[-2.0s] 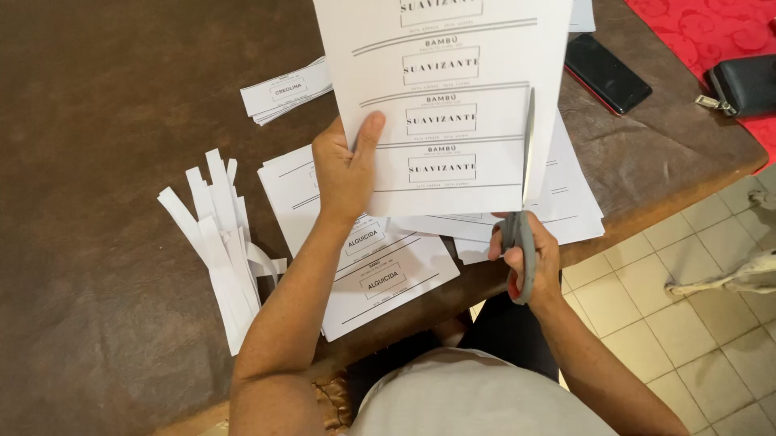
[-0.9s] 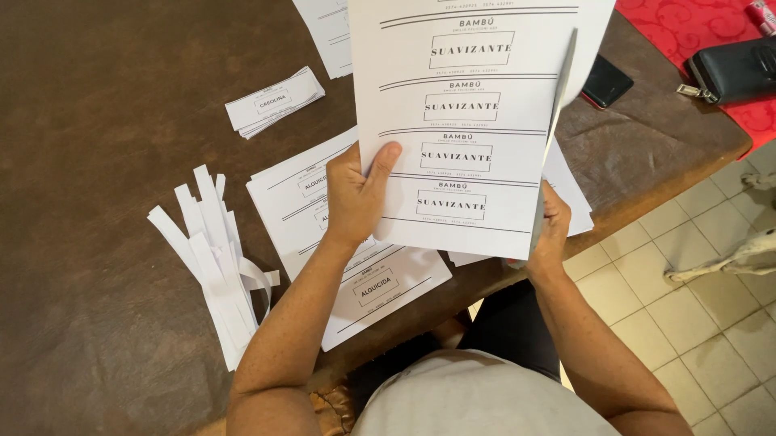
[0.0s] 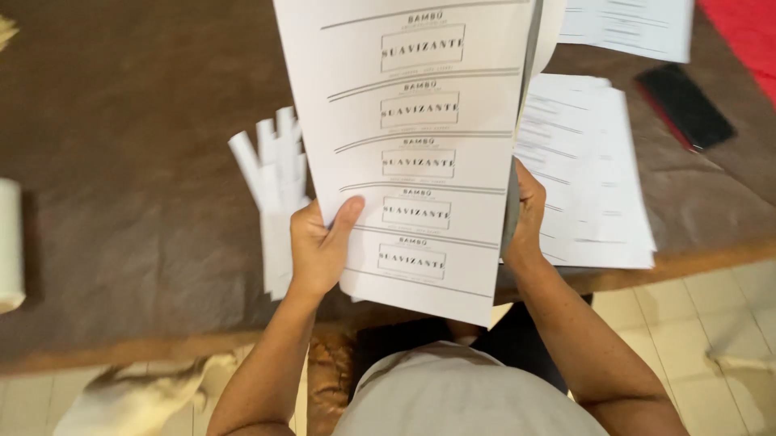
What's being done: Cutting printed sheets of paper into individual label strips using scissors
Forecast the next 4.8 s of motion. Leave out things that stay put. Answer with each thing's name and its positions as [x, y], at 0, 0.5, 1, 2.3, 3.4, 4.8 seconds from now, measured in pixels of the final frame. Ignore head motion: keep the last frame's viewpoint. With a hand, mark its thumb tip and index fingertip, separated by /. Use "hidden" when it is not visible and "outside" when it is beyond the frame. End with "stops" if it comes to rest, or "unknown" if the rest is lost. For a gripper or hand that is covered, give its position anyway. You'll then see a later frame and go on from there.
left hand: [362, 195]/[355, 225] [186, 281]/[188, 312] [147, 266]/[159, 279] [30, 272]/[51, 282] [37, 271]/[56, 285] [87, 295]/[98, 314]
right hand: [495, 177]/[492, 195] [276, 202]/[289, 222] [272, 181]/[276, 194] [366, 298]/[343, 260] [360, 290]/[350, 267] [334, 256]/[340, 250]

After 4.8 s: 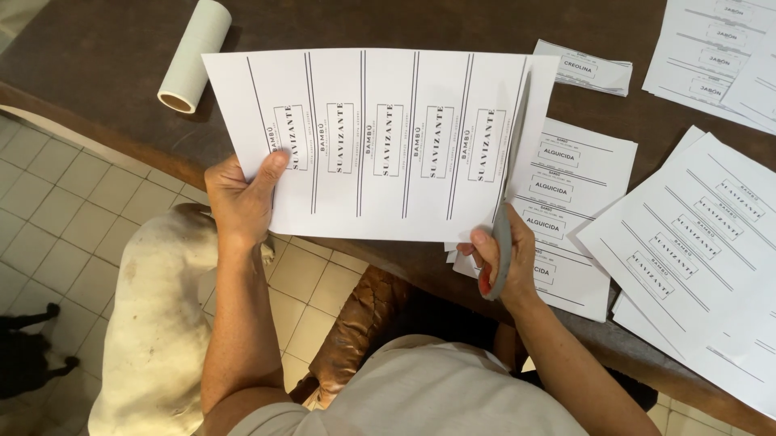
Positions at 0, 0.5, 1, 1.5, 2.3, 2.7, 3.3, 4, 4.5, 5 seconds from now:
left hand: [288, 142]/[284, 163] [288, 149]/[285, 168] [279, 144]/[272, 165] [249, 143]/[258, 150] [386, 148]/[375, 140] [334, 133]/[332, 134] [369, 139]/[368, 158] [364, 141]/[363, 160] [366, 138]/[366, 159] [383, 149]/[380, 169]
right hand: [475, 227]/[476, 225] [470, 223]/[473, 230] [444, 191]/[441, 203] [447, 168]/[438, 165] [473, 168]/[497, 145] [500, 216]/[489, 196] [489, 276]/[462, 245] [493, 277]/[462, 243] [485, 274]/[467, 247] [489, 270]/[470, 237]

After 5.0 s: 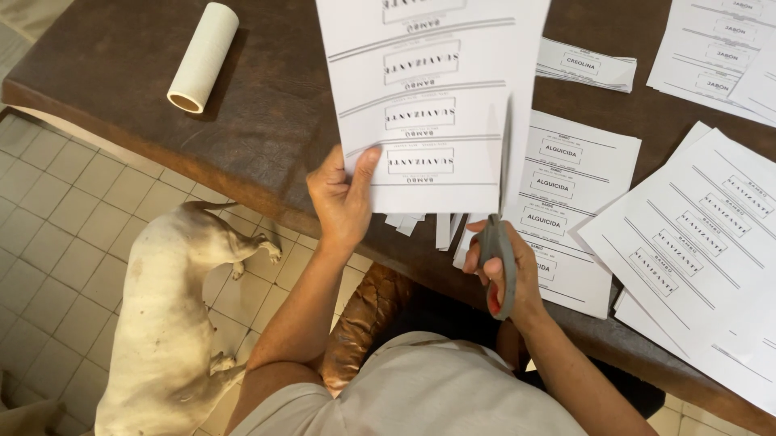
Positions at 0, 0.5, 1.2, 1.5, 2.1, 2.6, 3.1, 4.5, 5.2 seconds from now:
left hand: [381, 140]/[379, 160] [386, 153]/[382, 171] [385, 177]/[381, 193] [376, 188]/[371, 208] [361, 185]/[358, 200] [346, 163]/[350, 170] [388, 178]/[359, 153] [363, 145]/[361, 151] [361, 147]/[358, 148]
right hand: [488, 261]/[471, 230] [479, 242]/[478, 236] [481, 210]/[485, 216] [484, 183]/[486, 198] [458, 145]/[464, 169] [440, 130]/[439, 144] [417, 171]/[444, 146] [465, 244]/[438, 208] [459, 247]/[440, 218]

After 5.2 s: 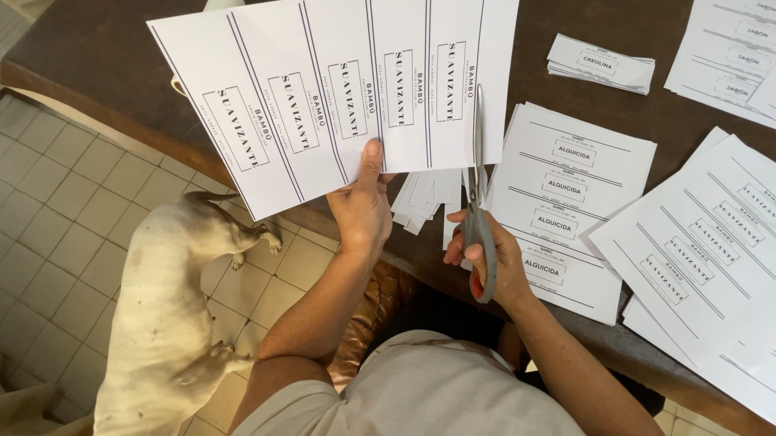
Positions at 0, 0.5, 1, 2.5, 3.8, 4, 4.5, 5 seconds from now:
left hand: [372, 145]/[368, 146] [376, 148]/[371, 145] [382, 162]/[375, 158] [364, 144]/[355, 135] [455, 96]/[455, 118] [481, 101]/[478, 129] [497, 133]/[489, 164] [502, 130]/[497, 158]
right hand: [468, 250]/[449, 219] [464, 250]/[449, 220] [469, 217]/[458, 202] [470, 178]/[482, 167] [601, 348]/[587, 268] [579, 347]/[549, 285] [621, 327]/[585, 267] [622, 327]/[583, 267]

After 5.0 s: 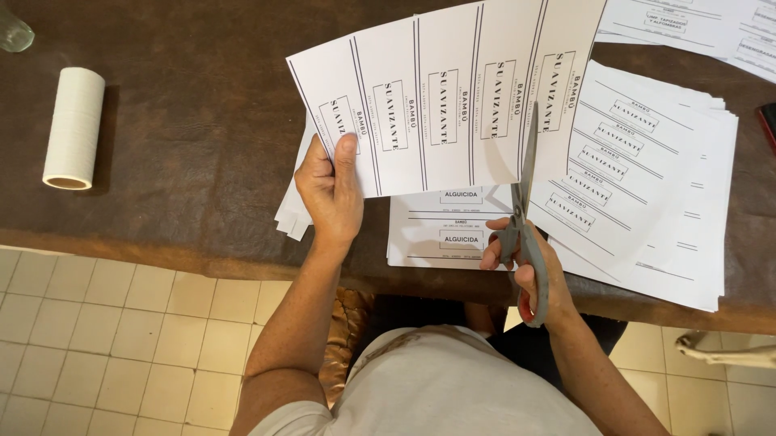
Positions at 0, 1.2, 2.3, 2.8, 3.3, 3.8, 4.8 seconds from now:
left hand: [346, 130]/[355, 157] [349, 133]/[362, 161] [356, 156]/[365, 181] [341, 169]/[349, 190] [298, 164]/[304, 187] [317, 136]/[327, 162] [321, 133]/[333, 163]
right hand: [525, 274]/[490, 226] [504, 268]/[488, 228] [495, 229]/[494, 224] [471, 211]/[472, 214] [445, 219]/[437, 224] [473, 269]/[436, 226] [455, 264]/[444, 234]

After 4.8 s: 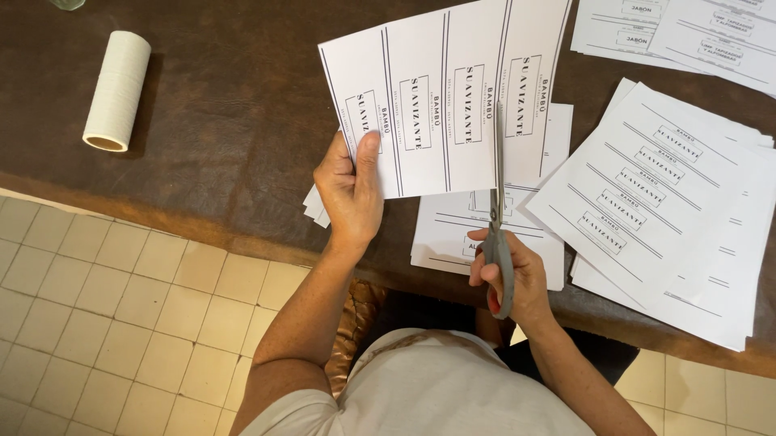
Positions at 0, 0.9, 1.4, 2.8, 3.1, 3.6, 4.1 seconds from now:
left hand: [377, 123]/[382, 154] [397, 162]/[404, 182] [401, 176]/[406, 196] [414, 144]/[418, 162] [414, 144]/[419, 163] [417, 140]/[421, 163] [422, 142]/[425, 164]
right hand: [484, 269]/[473, 238] [495, 245]/[494, 239] [487, 235]/[493, 237] [496, 275]/[463, 229] [496, 276]/[463, 233] [480, 274]/[465, 242] [484, 275]/[468, 241]

